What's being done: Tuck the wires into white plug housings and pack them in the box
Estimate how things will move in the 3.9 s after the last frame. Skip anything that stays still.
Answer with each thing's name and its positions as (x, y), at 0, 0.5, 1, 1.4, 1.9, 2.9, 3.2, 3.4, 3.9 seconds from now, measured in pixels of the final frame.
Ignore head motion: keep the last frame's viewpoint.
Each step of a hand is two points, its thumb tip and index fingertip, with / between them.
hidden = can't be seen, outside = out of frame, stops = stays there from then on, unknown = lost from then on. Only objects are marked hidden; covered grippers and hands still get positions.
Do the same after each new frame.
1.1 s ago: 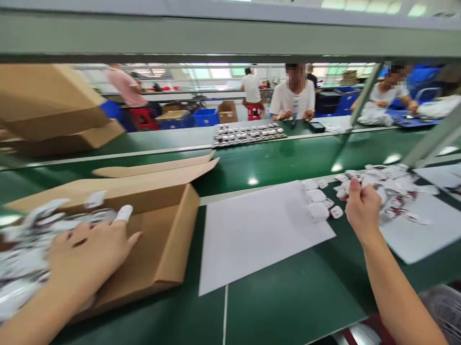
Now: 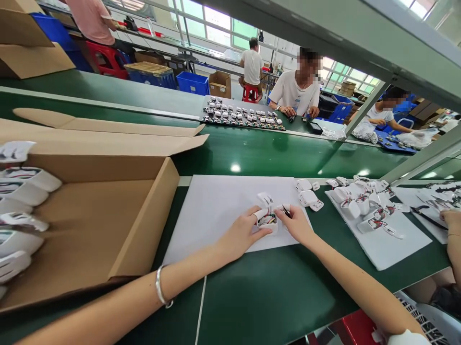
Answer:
white plug housing with wires: (267, 218) (263, 218) (263, 218) (263, 219) (264, 224) (269, 230) stops
black tweezers: (287, 212) (291, 227) (287, 235) (287, 235) (296, 223) (288, 225) (292, 223) (292, 220) (297, 214)
left hand: (271, 230)/(273, 220) (269, 226)/(269, 214) (268, 224)/(267, 215) (269, 226)/(269, 215) (268, 234)/(263, 214) (271, 240)/(268, 220) (269, 239)/(270, 227) (270, 240)/(272, 230) (270, 238)/(276, 237)
right hand: (275, 210)/(274, 216) (278, 229)/(274, 233) (276, 238)/(276, 247) (278, 238)/(282, 247) (278, 222)/(275, 217) (273, 229)/(279, 226) (274, 229)/(278, 228) (273, 232)/(275, 233) (288, 214)/(282, 217)

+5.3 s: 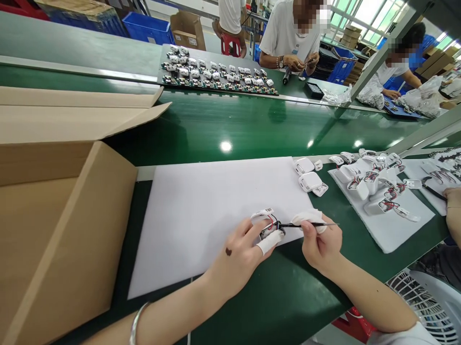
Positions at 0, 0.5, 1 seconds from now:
black tweezers: (306, 225) (304, 224) (326, 228)
right hand: (303, 222)/(293, 226) (301, 222)/(292, 229) (317, 226)/(302, 228)

